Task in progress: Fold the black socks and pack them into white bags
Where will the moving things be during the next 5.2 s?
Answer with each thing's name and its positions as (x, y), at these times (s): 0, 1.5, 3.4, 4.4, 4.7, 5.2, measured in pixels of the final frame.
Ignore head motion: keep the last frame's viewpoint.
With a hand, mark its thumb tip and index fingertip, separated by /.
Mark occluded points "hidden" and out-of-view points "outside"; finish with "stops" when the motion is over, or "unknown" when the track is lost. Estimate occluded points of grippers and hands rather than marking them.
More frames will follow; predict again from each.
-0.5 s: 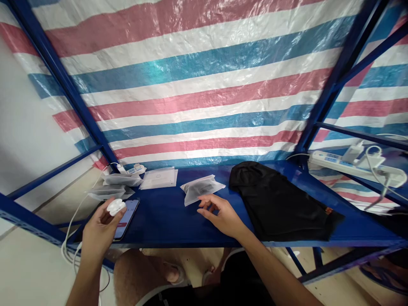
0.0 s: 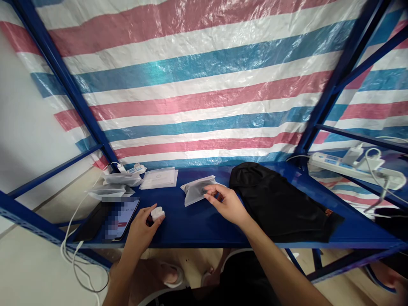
white earbud case: (157, 214) (157, 219) (180, 220) (191, 219) (184, 215) (108, 211)
left hand: (163, 214)/(158, 204) (171, 193)/(169, 188) (167, 231)/(165, 221) (184, 228)/(188, 220) (182, 220)/(179, 206) (110, 207)/(105, 209)
right hand: (206, 196)/(203, 191) (222, 194)/(218, 192) (184, 232)/(179, 208) (191, 234)/(185, 212) (186, 223)/(179, 207) (213, 193)/(209, 184)

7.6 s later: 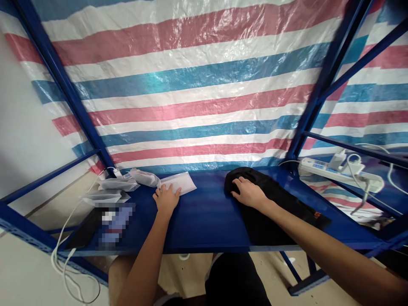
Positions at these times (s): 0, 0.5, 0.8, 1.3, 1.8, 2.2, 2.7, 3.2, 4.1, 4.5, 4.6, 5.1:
black sock: (271, 208) (220, 200) (199, 223) (206, 211) (197, 226) (201, 234) (198, 212) (206, 221) (204, 208) (200, 206) stops
left hand: (179, 188)/(172, 185) (194, 223)/(204, 211) (173, 263)/(187, 251) (176, 204)/(175, 206) (182, 249)/(182, 227) (178, 253)/(195, 247) (191, 197)/(190, 195) (198, 204)/(193, 203) (202, 217)/(201, 213) (195, 216)/(199, 216) (197, 219)/(201, 215) (197, 213)/(197, 212)
right hand: (232, 190)/(233, 183) (220, 221)/(206, 216) (238, 253)/(224, 234) (224, 194)/(222, 193) (198, 211)/(201, 204) (197, 228)/(190, 210) (200, 194)/(201, 191) (203, 212)/(201, 206) (206, 215)/(212, 209) (209, 215)/(200, 215) (209, 219)/(199, 214) (204, 213)/(203, 212)

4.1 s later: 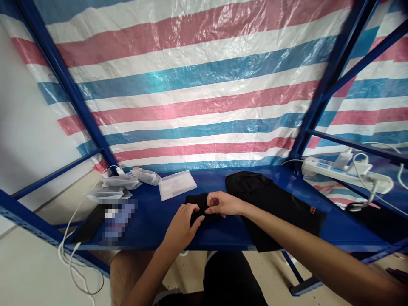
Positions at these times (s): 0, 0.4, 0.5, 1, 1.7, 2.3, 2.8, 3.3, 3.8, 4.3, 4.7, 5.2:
black sock: (200, 207) (196, 204) (196, 203) (197, 206) (199, 201) (198, 197) (199, 198) (197, 192) (198, 189) (199, 185) (196, 186) (194, 188)
white zip bag: hidden hidden hidden hidden hidden (184, 181) (185, 181) (190, 180) (186, 181) (192, 176) (190, 175) (177, 170)
left hand: (201, 215)/(200, 211) (194, 214)/(198, 214) (196, 217)/(200, 213) (196, 211)/(196, 210) (194, 191)/(191, 188) (178, 184)/(175, 175) (178, 184)/(176, 175) (183, 183)/(184, 179) (183, 183)/(182, 179) (181, 179)/(184, 178) (183, 181)/(186, 179) (165, 178)/(171, 172)
right hand: (205, 213)/(211, 208) (208, 213)/(199, 213) (208, 217)/(198, 212) (203, 211)/(203, 210) (197, 198)/(197, 195) (205, 200)/(201, 193) (205, 201)/(200, 193) (200, 200)/(198, 189) (202, 195)/(199, 184) (203, 191)/(202, 182) (201, 192)/(196, 183) (204, 192)/(196, 180)

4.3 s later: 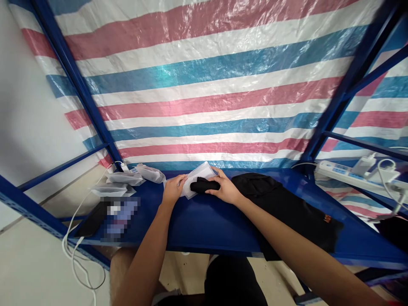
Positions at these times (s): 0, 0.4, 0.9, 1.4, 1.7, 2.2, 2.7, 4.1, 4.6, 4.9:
white earbud case: (114, 210) (114, 210) (114, 210) (114, 210) (114, 210) (114, 210) (114, 210) (151, 199) (186, 208) (189, 211)
white zip bag: (197, 176) (195, 175) (181, 169) (189, 173) (193, 180) (202, 182) (202, 176) (203, 181) stops
left hand: (185, 178)/(188, 177) (187, 180)/(191, 179) (169, 176)/(175, 170) (180, 181)/(187, 174) (187, 186)/(192, 172) (196, 188)/(201, 171) (196, 190)/(206, 173) (148, 202)/(145, 193) (181, 210)/(181, 202) (188, 216)/(188, 208)
right hand: (207, 192)/(207, 182) (205, 193)/(201, 183) (208, 193)/(201, 180) (216, 193)/(203, 183) (213, 188)/(210, 173) (211, 182)/(202, 177) (204, 183)/(197, 180) (196, 203)/(189, 193) (191, 209)/(186, 206) (190, 203)/(190, 211)

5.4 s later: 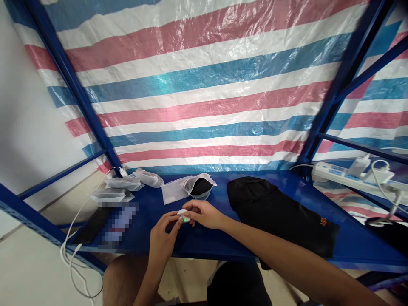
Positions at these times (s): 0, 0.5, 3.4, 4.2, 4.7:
white earbud case: (184, 216) (183, 210) (186, 204) (152, 206) (166, 212)
left hand: (183, 219)/(183, 218) (179, 215)/(178, 212) (175, 216)/(169, 201) (156, 211)/(149, 201) (167, 217)/(164, 207)
right hand: (184, 215)/(183, 212) (184, 218)/(179, 215) (188, 210)/(187, 197) (186, 213)/(182, 200) (200, 194)/(196, 191)

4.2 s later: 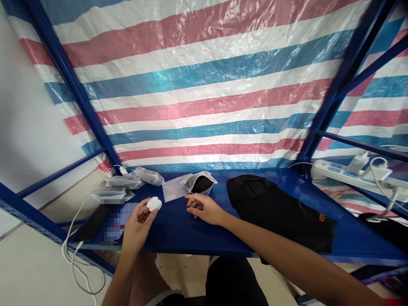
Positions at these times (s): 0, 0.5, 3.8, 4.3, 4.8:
white earbud case: (154, 204) (167, 209) stops
black phone with cable: (92, 223) (92, 223) (92, 223) (92, 223) (100, 217)
left hand: (157, 209)/(150, 199) (168, 214)/(165, 204) (174, 210)/(168, 201) (163, 207)/(160, 202) (107, 217)/(100, 211)
right hand: (187, 210)/(183, 198) (201, 191)/(197, 188) unknown

